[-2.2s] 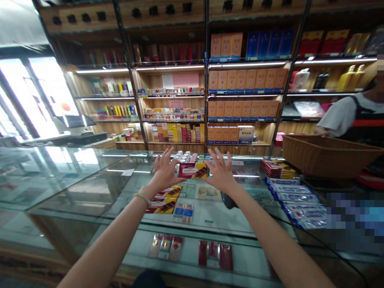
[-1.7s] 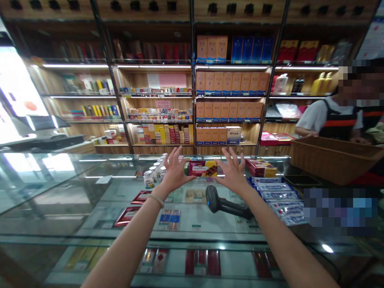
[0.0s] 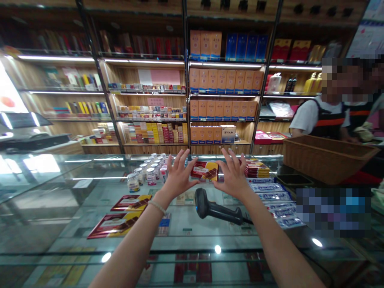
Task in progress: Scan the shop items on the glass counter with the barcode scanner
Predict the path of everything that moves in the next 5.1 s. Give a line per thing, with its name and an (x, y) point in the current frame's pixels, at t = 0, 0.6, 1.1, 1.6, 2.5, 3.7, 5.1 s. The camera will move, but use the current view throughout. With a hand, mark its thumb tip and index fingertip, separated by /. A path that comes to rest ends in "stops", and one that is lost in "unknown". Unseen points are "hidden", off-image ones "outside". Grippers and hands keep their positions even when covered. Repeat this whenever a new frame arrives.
black handheld barcode scanner: (215, 209) (215, 209) (215, 209) (215, 209) (215, 209) (212, 203) (215, 201)
left hand: (198, 181)/(197, 160) (204, 178)/(203, 164) (206, 181)/(204, 163) (211, 186)/(207, 166) (202, 183)/(200, 163) (194, 179)/(191, 163) (193, 180)/(190, 163)
right hand: (214, 179)/(217, 164) (208, 183)/(211, 165) (213, 181)/(215, 161) (212, 182)/(212, 165) (214, 180)/(217, 166) (213, 210)/(211, 200) (217, 206)/(217, 199)

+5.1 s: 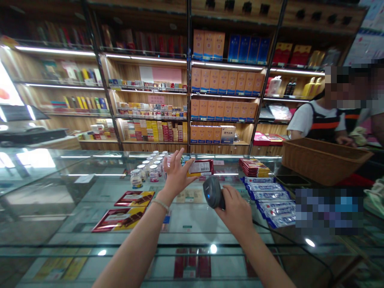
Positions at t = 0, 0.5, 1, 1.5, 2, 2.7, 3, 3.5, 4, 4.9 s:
red and yellow chocolate bar: (200, 168) (200, 168) (200, 168) (201, 169) (205, 166) (207, 167) (205, 171) (207, 169) (210, 168) (210, 167)
black handheld barcode scanner: (218, 198) (216, 202) (219, 206) stops
left hand: (196, 177)/(194, 161) (197, 177)/(194, 161) (197, 177)/(194, 161) (197, 178)/(195, 162) (199, 175)/(195, 155) (209, 176)/(203, 171) (207, 174)/(202, 175) (199, 167)/(199, 171) (203, 171)/(193, 155) (199, 177)/(195, 161)
right hand: (220, 202)/(220, 196) (213, 207)/(216, 199) (214, 201)/(217, 183) (211, 177)/(211, 161) (212, 174)/(216, 161) (207, 177)/(210, 163) (204, 178)/(205, 165) (211, 176)/(215, 159) (216, 175)/(220, 162) (218, 173)/(224, 161)

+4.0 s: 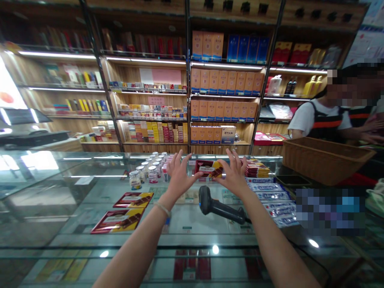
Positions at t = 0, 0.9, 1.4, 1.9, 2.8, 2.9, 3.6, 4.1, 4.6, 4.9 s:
red and yellow chocolate bar: (208, 169) (209, 168) (208, 166) (224, 157) (262, 152) (262, 153) (257, 158) (257, 158) (256, 164) (256, 164)
left hand: (201, 172)/(192, 156) (198, 178)/(194, 162) (198, 174)/(193, 160) (213, 165)/(209, 153) (252, 158)/(245, 150) (253, 158)/(245, 151) (252, 164)/(245, 158) (253, 165)/(244, 159) (253, 166)/(241, 153) (248, 160)/(236, 149)
right hand: (215, 176)/(218, 163) (216, 173)/(223, 162) (218, 171)/(220, 161) (234, 164)/(235, 154) (271, 157)/(270, 155) (271, 157)/(270, 155) (267, 164)/(266, 162) (266, 166)/(266, 163) (262, 166)/(265, 155) (260, 163)/(262, 153)

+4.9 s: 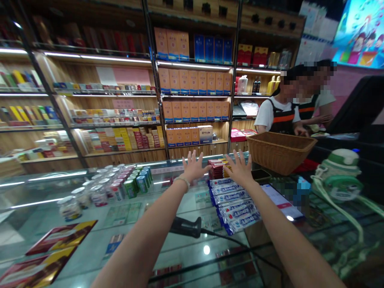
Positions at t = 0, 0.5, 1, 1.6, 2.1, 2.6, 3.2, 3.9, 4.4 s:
red and yellow chocolate bar: (30, 273) (30, 273) (30, 273) (30, 273) (30, 273) (30, 273) outside outside (68, 253)
left hand: (212, 165)/(202, 153) (188, 168)/(182, 155) (157, 180)/(156, 166) (94, 203)/(98, 189) (47, 243)/(56, 221) outside/(39, 250) outside/(34, 270) outside/(21, 286) (50, 277)/(45, 244)
right hand: (225, 166)/(226, 155) (208, 169)/(210, 157) (180, 180)/(183, 167) (123, 207)/(131, 188) (72, 256)/(91, 225) outside/(74, 248) outside/(78, 250) outside/(76, 267) (88, 263)/(102, 229)

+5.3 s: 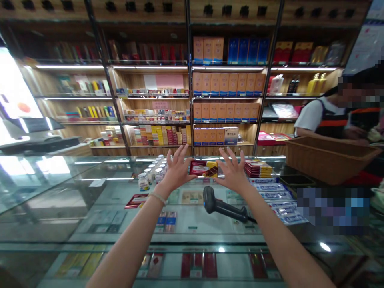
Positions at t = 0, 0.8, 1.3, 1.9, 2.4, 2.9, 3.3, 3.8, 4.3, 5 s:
red and yellow chocolate bar: (203, 168) (211, 165) (210, 168) (209, 170) (212, 170) (213, 169) (212, 169) (211, 171) (205, 169) (204, 169)
left hand: (196, 176)/(193, 161) (205, 173)/(200, 157) (215, 174)/(208, 172) (211, 171)/(209, 175) (202, 169)/(201, 172) (202, 169)/(200, 172) (209, 178)/(201, 156) (206, 178)/(205, 163) (201, 177)/(200, 163) (200, 177)/(199, 163)
right hand: (214, 177)/(217, 162) (218, 174)/(223, 161) (213, 177)/(215, 164) (208, 177)/(211, 165) (219, 177)/(223, 159) (219, 178)/(223, 163) (219, 176)/(223, 163) (218, 179)/(221, 163) (214, 188)/(215, 170) (216, 210)/(218, 202)

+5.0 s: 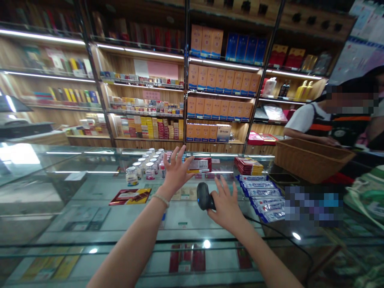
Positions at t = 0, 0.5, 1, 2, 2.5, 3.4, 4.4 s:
left hand: (193, 173)/(193, 159) (192, 173)/(190, 159) (191, 172)/(189, 158) (192, 172)/(190, 158) (191, 172)/(190, 159) (193, 174)/(193, 160) (205, 171)/(198, 171)
right hand: (208, 207)/(211, 199) (213, 203)/(214, 191) (212, 202)/(215, 192) (209, 205)/(212, 195) (211, 192)/(216, 171) (209, 174)/(211, 158) (202, 176)/(203, 162)

